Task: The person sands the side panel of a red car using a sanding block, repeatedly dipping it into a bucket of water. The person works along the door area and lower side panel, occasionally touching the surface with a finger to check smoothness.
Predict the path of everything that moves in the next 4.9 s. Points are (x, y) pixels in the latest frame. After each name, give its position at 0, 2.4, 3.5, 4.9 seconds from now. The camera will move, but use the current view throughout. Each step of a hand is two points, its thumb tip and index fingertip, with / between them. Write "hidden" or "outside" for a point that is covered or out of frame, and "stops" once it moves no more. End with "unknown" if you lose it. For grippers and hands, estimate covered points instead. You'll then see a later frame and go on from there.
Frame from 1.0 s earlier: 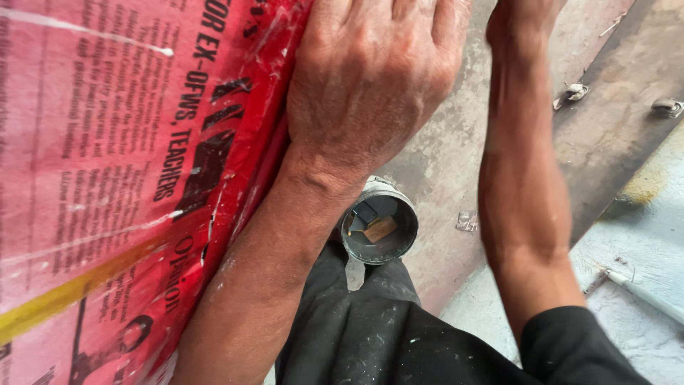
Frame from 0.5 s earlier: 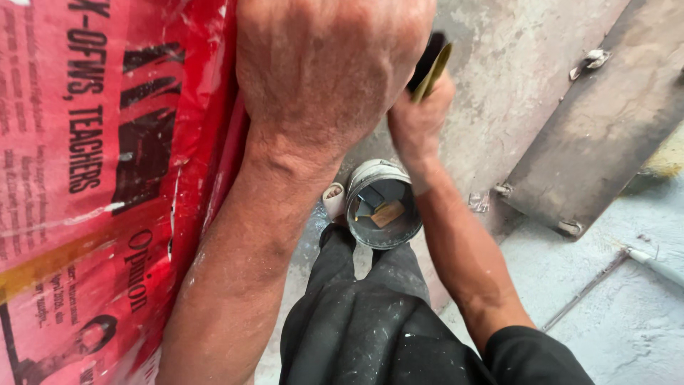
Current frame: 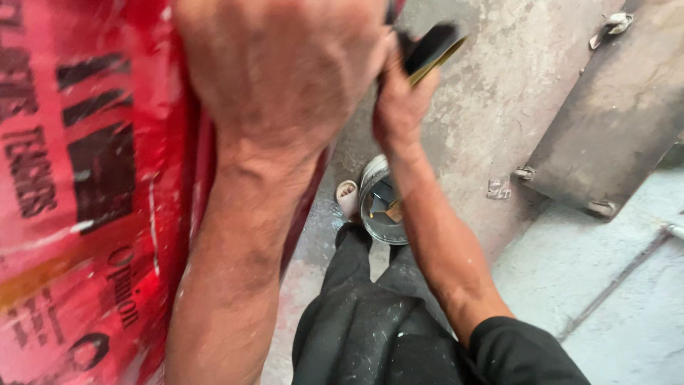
grey and yellow sandpaper sanding block: (433, 51) (378, 3) (378, 81) (302, 124)
small dark grey sandpaper piece: hidden (255, 7) outside (171, 41)
left hand: (325, 9)/(317, 25) outside (166, 14)/(155, 48) (161, 26)/(137, 37)
right hand: (386, 45)/(385, 53) outside (354, 78)/(361, 76) (291, 157)/(323, 105)

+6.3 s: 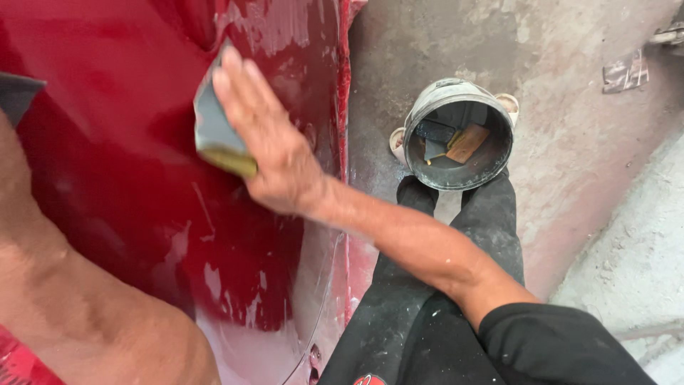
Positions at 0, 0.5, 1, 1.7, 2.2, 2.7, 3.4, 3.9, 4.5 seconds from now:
grey and yellow sandpaper sanding block: (222, 115) (323, 108) (464, 141) (463, 163) (458, 160) (464, 171) (451, 152) (448, 111) outside
small dark grey sandpaper piece: hidden hidden hidden hidden (437, 201) (443, 204) (429, 215) (290, 254) (127, 205)
right hand: (235, 161)/(228, 93) (321, 127)/(312, 90) (463, 142)/(462, 138) (461, 161)/(465, 159) (459, 164)/(464, 162) (468, 173)/(465, 167) (462, 160)/(455, 155) (449, 115)/(437, 112) outside

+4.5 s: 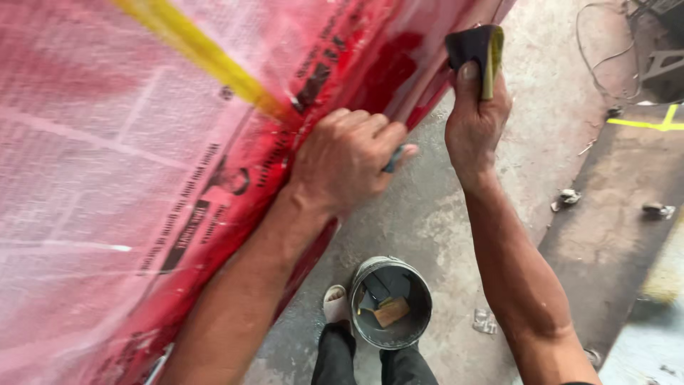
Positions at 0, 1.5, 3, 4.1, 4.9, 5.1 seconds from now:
grey and yellow sandpaper sanding block: (476, 56) outside outside outside outside outside
small dark grey sandpaper piece: (393, 159) (383, 167) (376, 126) stops
left hand: (414, 151)/(391, 143) (406, 153)/(388, 135) (380, 110)/(366, 90) (377, 121)/(362, 102) (381, 116)/(364, 98) (383, 115)/(366, 97)
right hand: (467, 62)/(468, 42) outside outside outside outside outside

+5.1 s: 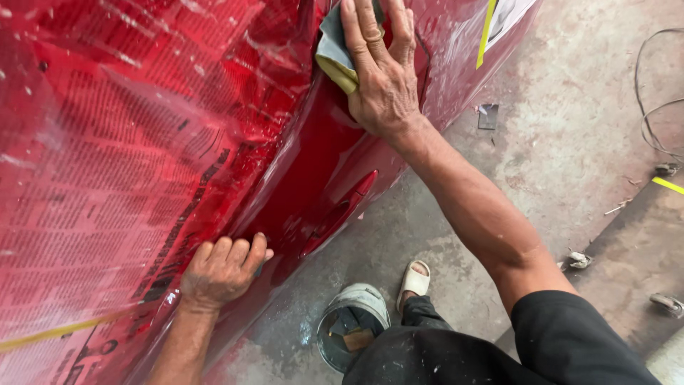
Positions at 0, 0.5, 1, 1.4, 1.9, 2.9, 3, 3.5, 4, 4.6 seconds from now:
grey and yellow sandpaper sanding block: (344, 45) (325, 89) (339, 140) (348, 134) (316, 161) (337, 73) (311, 135) (311, 142) (365, 49) (459, 41)
small dark grey sandpaper piece: (259, 268) (260, 268) (261, 266) (262, 262) (263, 263) (262, 260) (264, 258) (268, 252) (260, 268) (364, 97)
left hand: (271, 251)/(256, 236) (272, 249)/(256, 235) (274, 247)/(257, 233) (274, 246)/(258, 232) (275, 242)/(258, 232) (271, 243)/(255, 231) (274, 239)/(258, 228) (278, 235)/(262, 226) (266, 246)/(253, 238) (365, 78)/(321, 41)
right hand: (337, 80)/(349, 29) (328, 94)/(350, 47) (340, 135)/(352, 90) (356, 125)/(367, 88) (308, 160)/(320, 116) (347, 110)/(355, 64) (341, 138)/(337, 90) (336, 141)/(321, 101) (354, 74)/(354, 15) (456, 51)/(440, 39)

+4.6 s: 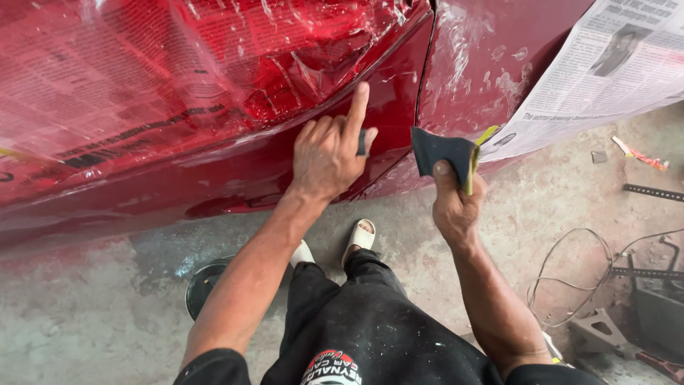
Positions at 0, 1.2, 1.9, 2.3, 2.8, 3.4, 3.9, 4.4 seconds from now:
grey and yellow sandpaper sanding block: (449, 156) (285, 212) (355, 190) (336, 160) (322, 164) (337, 156) (351, 144) hidden
small dark grey sandpaper piece: (362, 142) (290, 193) (299, 180) (249, 199) (222, 210) (218, 211) stops
left hand: (374, 129)/(361, 83) (282, 200)/(292, 188) (311, 175)/(310, 127) (262, 194)/(264, 153) (244, 202)/(247, 179) stops
right hand: (442, 162)/(439, 144) (284, 224)/(298, 208) (352, 182)/(355, 189) (335, 148)/(344, 147) (322, 151)/(324, 160) (343, 142)/(346, 154) (360, 127)/(366, 139) (383, 117)/(378, 134)

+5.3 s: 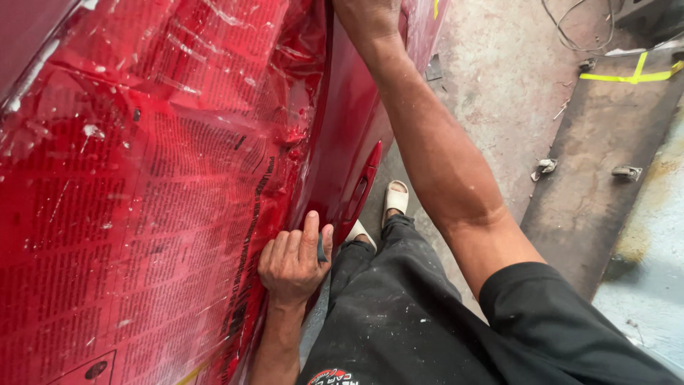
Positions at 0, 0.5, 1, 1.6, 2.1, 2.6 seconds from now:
grey and yellow sandpaper sanding block: hidden outside outside (353, 9) outside outside

